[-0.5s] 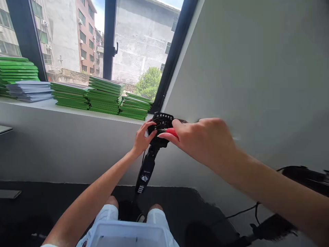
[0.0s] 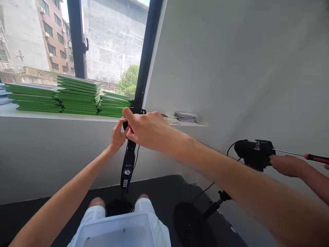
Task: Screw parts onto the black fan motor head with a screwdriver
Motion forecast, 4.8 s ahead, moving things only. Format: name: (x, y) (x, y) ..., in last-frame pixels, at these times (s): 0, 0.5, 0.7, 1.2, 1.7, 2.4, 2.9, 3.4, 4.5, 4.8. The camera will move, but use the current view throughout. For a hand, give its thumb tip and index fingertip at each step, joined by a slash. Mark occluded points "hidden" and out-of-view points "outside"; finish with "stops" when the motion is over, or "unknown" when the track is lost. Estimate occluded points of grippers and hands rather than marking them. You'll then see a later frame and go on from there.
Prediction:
red-handled screwdriver: (137, 118) (135, 117) (134, 117) (138, 115) (140, 113) (142, 113) (139, 112) (139, 115) (138, 112) (137, 111)
left hand: (129, 125)/(130, 123) (130, 126)/(130, 125) (130, 125)/(129, 122) (131, 122)/(131, 120) (130, 121)/(131, 118) (130, 122)/(131, 119) (132, 126)/(131, 118) (135, 139)/(132, 117) stops
right hand: (130, 125)/(127, 115) (132, 119)/(136, 115) (131, 117)/(133, 110) (134, 116)/(139, 110) (132, 114)/(144, 112) (134, 112)/(145, 113) (135, 113)/(142, 111) (132, 115)/(140, 112) (130, 110)/(140, 111) (131, 111)/(142, 112)

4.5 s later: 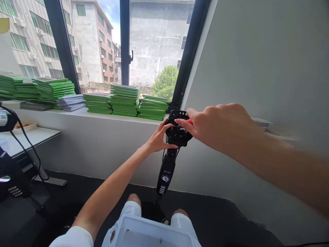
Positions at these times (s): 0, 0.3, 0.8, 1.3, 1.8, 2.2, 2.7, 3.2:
red-handled screwdriver: (190, 122) (188, 121) (185, 127) (190, 122) (185, 126) (187, 125) (185, 124) (187, 127)
right hand: (182, 120)/(191, 120) (183, 120)/(193, 122) (183, 128)/(187, 122) (183, 123)/(191, 121) (184, 128)/(187, 121) (185, 126)/(188, 122) (185, 126)/(186, 123) (189, 131)/(188, 127)

